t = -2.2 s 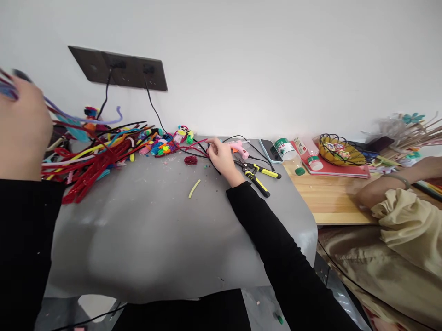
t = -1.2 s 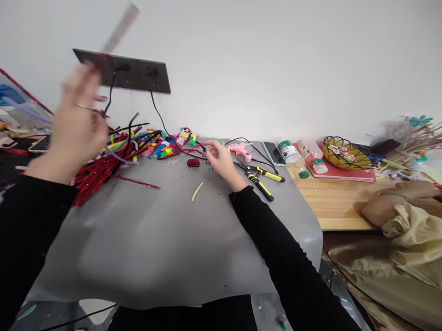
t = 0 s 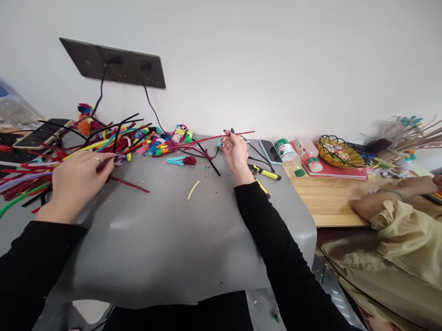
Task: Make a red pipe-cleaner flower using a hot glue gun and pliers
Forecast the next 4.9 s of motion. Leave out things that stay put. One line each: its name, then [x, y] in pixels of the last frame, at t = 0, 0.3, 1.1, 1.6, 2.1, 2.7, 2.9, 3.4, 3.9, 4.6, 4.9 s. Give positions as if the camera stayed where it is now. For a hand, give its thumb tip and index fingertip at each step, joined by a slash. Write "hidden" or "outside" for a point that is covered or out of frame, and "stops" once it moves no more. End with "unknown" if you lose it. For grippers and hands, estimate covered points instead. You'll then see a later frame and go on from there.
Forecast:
dark red pipe-cleaner flower: [190, 160] [190, 160] [190, 160] [190, 160] [190, 160] [197, 143] [197, 138] [191, 143] [187, 141] [185, 136] [183, 133]
long red glitter pipe cleaner: [211, 139] [213, 138] [213, 129] [218, 134] [221, 135] [230, 149] [235, 144] [238, 119] [197, 150] [188, 154] [189, 152]
bunch of multicolored pipe cleaners: [73, 158] [71, 163] [80, 157] [90, 155] stops
folded light blue pipe cleaner: [175, 161] [175, 161] [175, 161] [175, 161] [125, 141] [130, 151] stops
left hand: [113, 157]/[111, 156] [117, 175]/[120, 173] [83, 142]/[92, 142] [155, 156]/[157, 150] [135, 142]/[127, 131] [200, 147]/[198, 142] [203, 140]/[203, 138] [191, 135]/[199, 137] [187, 136]/[193, 133] [188, 137]/[189, 132] [184, 135]/[184, 128]
right hand: [229, 129]/[226, 133] [233, 130]/[229, 134] [250, 130]/[245, 133] [247, 131]/[243, 134] [249, 131]/[245, 135] [239, 118]/[232, 122] [248, 115]/[241, 111] [240, 117]/[233, 125] [202, 144]/[203, 153] [194, 154]/[195, 160] [196, 153]/[195, 157]

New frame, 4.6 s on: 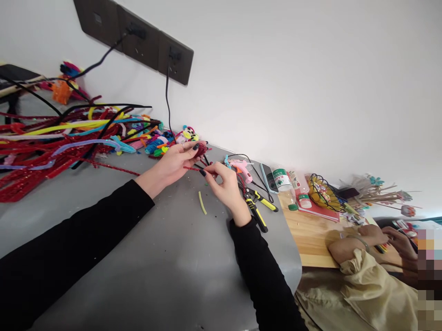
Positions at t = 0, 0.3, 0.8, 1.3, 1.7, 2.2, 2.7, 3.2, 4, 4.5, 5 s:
dark red pipe-cleaner flower: [200, 149] [199, 145] [208, 158] [209, 157] [206, 157] [206, 160] stops
long red glitter pipe cleaner: [197, 169] [198, 166] [214, 165] [215, 165] [212, 166] hidden hidden hidden hidden hidden hidden
left hand: [202, 150]/[204, 145] [196, 146]/[200, 138] [207, 156]/[210, 150] [208, 150]/[212, 149] [207, 150]/[208, 149] [207, 156]/[206, 152] [207, 154]/[198, 151] [214, 158]/[208, 157] [216, 160]/[209, 159] [212, 152]/[206, 159] [210, 152]/[207, 161]
right hand: [205, 171]/[203, 177] [206, 169]/[203, 173] [217, 162]/[214, 167] [218, 161]/[215, 167] [215, 162]/[213, 167] [215, 163]/[211, 165] [213, 165]/[209, 167] [213, 165]/[211, 169] [212, 167]/[212, 170] [216, 165]/[215, 166] [213, 165]/[213, 166]

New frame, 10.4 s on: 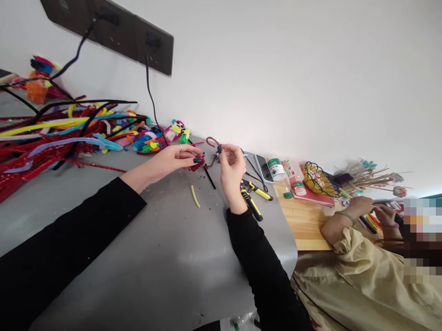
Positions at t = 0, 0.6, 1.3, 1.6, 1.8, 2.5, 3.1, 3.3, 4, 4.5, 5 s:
dark red pipe-cleaner flower: [197, 162] [191, 146] [192, 148] [192, 149] [192, 148] [190, 151] [195, 155] stops
long red glitter pipe cleaner: [213, 144] [195, 172] [203, 175] stops
pink hot glue gun: [236, 160] [236, 160] [234, 159] [233, 158] [233, 158] [235, 145] [227, 143] stops
left hand: [201, 161]/[202, 154] [192, 146]/[192, 138] [191, 147]/[194, 141] [193, 149]/[192, 146] [192, 146]/[193, 146] [192, 147]/[193, 150] [195, 149]/[196, 154] [193, 147]/[195, 152] [192, 148]/[197, 151] [190, 151]/[195, 151] [193, 151]/[193, 153]
right hand: [220, 151]/[219, 149] [206, 156]/[204, 148] [221, 154]/[219, 144] [233, 162]/[237, 163] [233, 164]/[238, 163] [233, 154]/[241, 150] [217, 151]/[226, 152] [225, 154]/[231, 155] [229, 157]/[228, 156] [230, 157]/[229, 157] [231, 157]/[230, 159]

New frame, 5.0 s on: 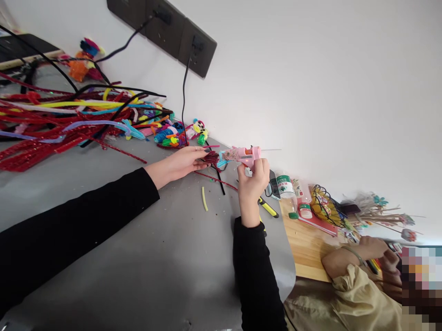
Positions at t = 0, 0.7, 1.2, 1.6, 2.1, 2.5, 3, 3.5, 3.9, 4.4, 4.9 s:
dark red pipe-cleaner flower: [211, 158] [211, 159] [211, 158] [210, 160] [210, 159] [210, 159] [210, 158] [210, 156] [211, 154] [208, 150] [216, 156]
pink hot glue gun: [244, 154] [244, 154] [244, 154] [242, 155] [242, 155] [242, 155] [243, 154] [245, 155] [247, 154] [250, 158] [254, 175]
left hand: [211, 154]/[211, 155] [208, 153]/[213, 155] [210, 154]/[212, 155] [208, 155]/[212, 156] [206, 155]/[212, 155] [206, 155]/[211, 155] [205, 155]/[211, 154] [208, 152]/[212, 153] [208, 150]/[212, 151] [203, 145]/[206, 146] [216, 150]/[215, 146]
right hand: [247, 166]/[246, 169] [247, 166]/[246, 168] [248, 167]/[245, 166] [247, 167]/[244, 165] [248, 167]/[244, 166] [248, 167]/[244, 167] [248, 167]/[244, 168] [249, 168]/[247, 168] [250, 167]/[247, 168] [247, 166]/[253, 164] [238, 159]/[240, 155]

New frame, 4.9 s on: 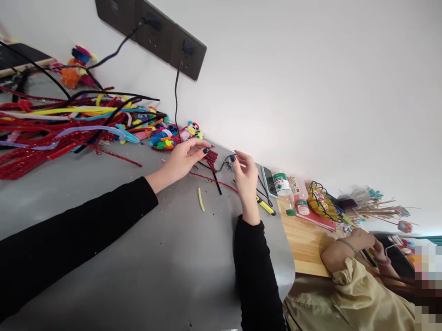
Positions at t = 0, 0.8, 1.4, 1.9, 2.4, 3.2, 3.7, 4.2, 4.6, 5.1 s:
dark red pipe-cleaner flower: [211, 156] [215, 159] [214, 158] [213, 159] [213, 161] [214, 163] [213, 165] [213, 164] stops
left hand: [211, 150]/[210, 147] [218, 161]/[216, 152] [216, 161]/[214, 153] [217, 164]/[215, 155] [216, 163]/[214, 159] [216, 165]/[214, 162] [217, 165]/[214, 164] [216, 166]/[213, 165] [217, 163]/[214, 156] [216, 156]/[211, 155]
right hand: [233, 159]/[235, 154] [221, 162]/[219, 159] [219, 163]/[217, 159] [219, 164]/[217, 161] [216, 165]/[213, 160] [216, 167]/[213, 164] [216, 167]/[212, 166] [215, 168]/[212, 168] [215, 166]/[213, 156] [214, 166]/[213, 157]

